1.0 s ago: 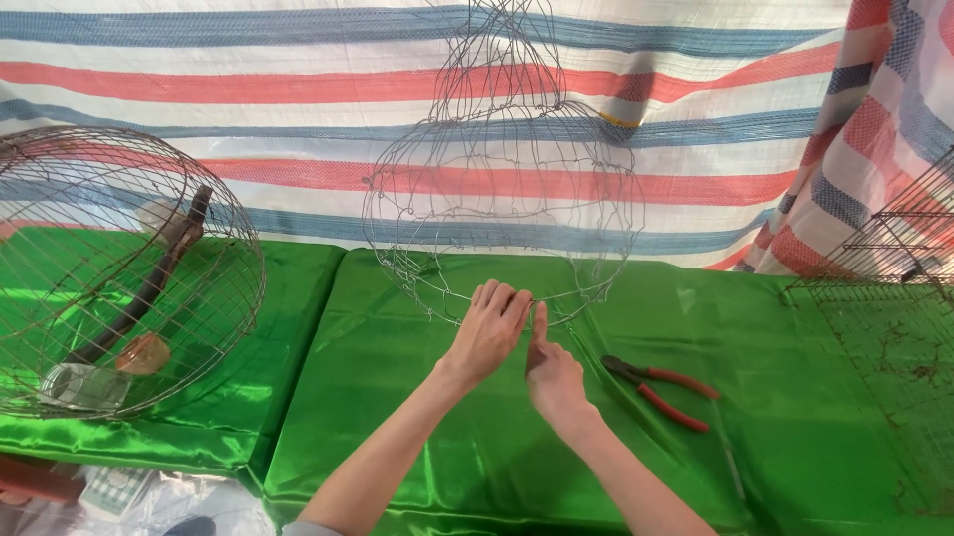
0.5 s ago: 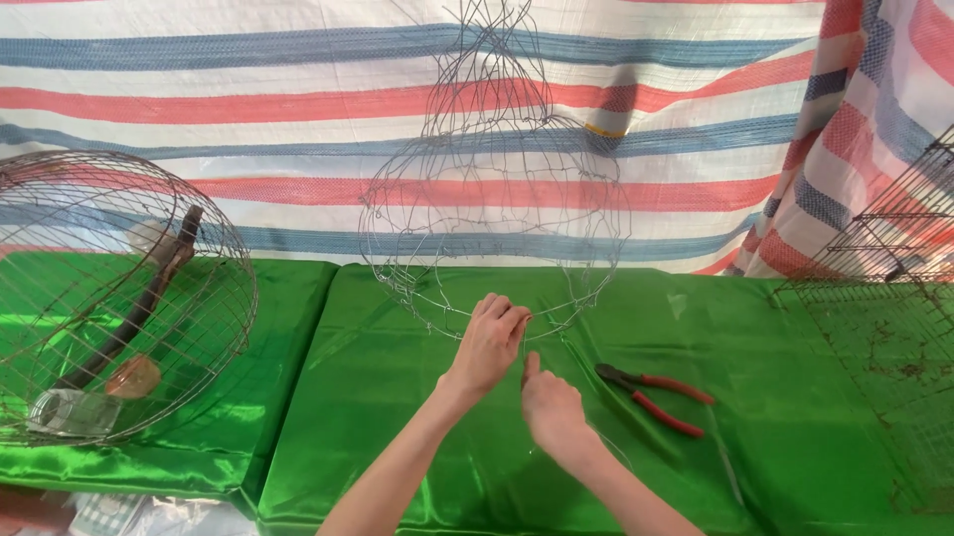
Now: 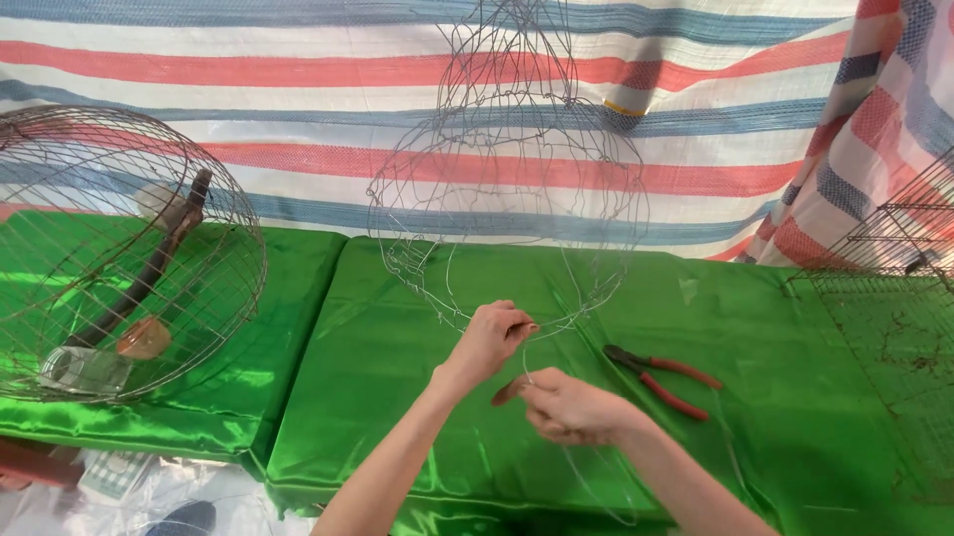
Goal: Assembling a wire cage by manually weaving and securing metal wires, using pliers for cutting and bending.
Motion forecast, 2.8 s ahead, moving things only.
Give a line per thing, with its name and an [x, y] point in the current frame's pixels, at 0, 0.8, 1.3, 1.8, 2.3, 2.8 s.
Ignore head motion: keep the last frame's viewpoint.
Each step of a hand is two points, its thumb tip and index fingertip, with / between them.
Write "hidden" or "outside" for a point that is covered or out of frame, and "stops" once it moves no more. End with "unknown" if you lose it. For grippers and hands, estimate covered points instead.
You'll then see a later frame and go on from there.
unfinished silver wire cage: [508, 186] [503, 192] [499, 201] [500, 195] [507, 200] [517, 216]
thin silver wire strand: [563, 444] [603, 404] [600, 369] [603, 289] [595, 278] [594, 301]
left hand: [534, 328]/[534, 330] [519, 336]/[530, 331] [523, 341]/[522, 340] [514, 332]/[518, 331] [512, 334]/[516, 329] [515, 356]/[516, 348]
right hand: [521, 387]/[497, 406] [531, 364]/[521, 387] [516, 341]/[535, 360] [512, 288]/[480, 338] [510, 331]/[506, 326] [504, 357]/[495, 340]

